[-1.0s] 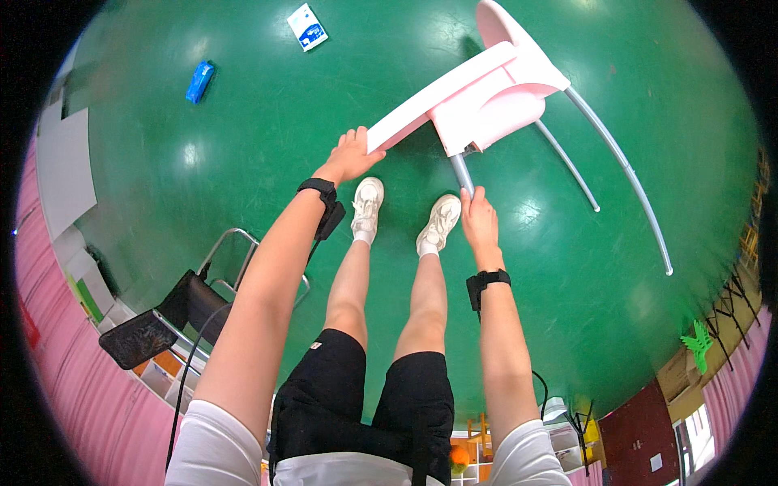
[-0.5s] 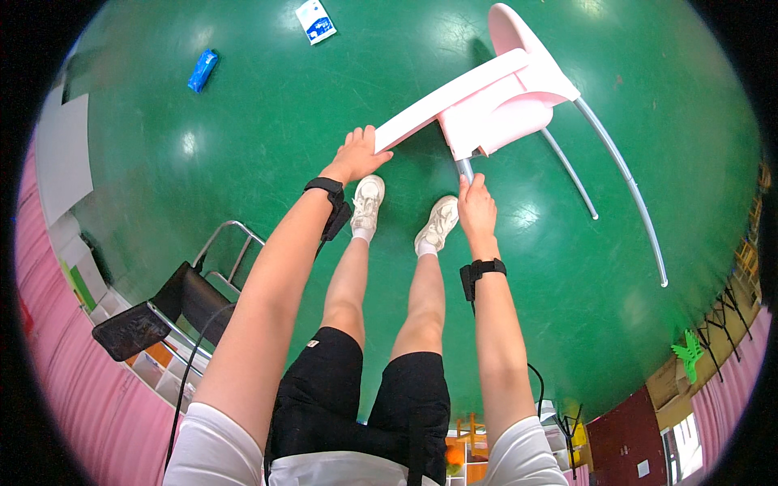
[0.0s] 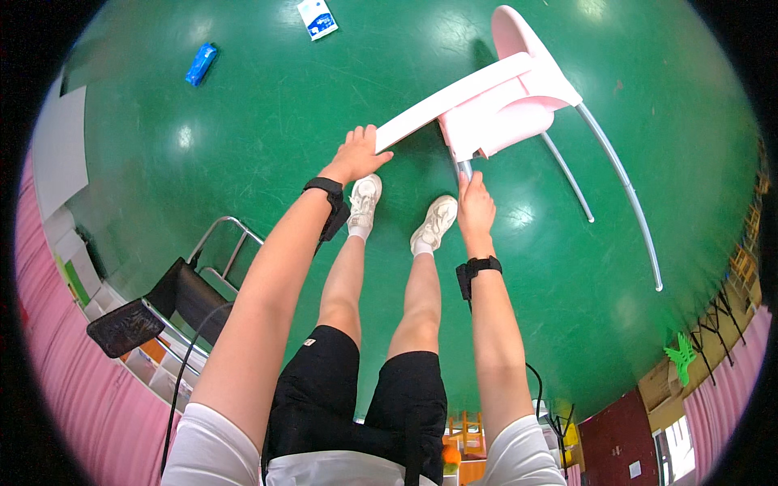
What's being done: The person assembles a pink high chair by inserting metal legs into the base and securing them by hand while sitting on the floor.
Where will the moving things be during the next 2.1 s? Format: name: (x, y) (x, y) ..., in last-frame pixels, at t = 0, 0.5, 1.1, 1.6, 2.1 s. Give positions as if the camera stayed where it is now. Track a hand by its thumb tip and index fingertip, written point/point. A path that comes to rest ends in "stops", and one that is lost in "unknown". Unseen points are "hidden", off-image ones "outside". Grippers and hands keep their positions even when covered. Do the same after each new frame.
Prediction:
right hand: (462, 174)/(474, 182) (462, 171)/(473, 180) (462, 170)/(473, 179) (461, 169)/(472, 176) (457, 184)/(483, 163)

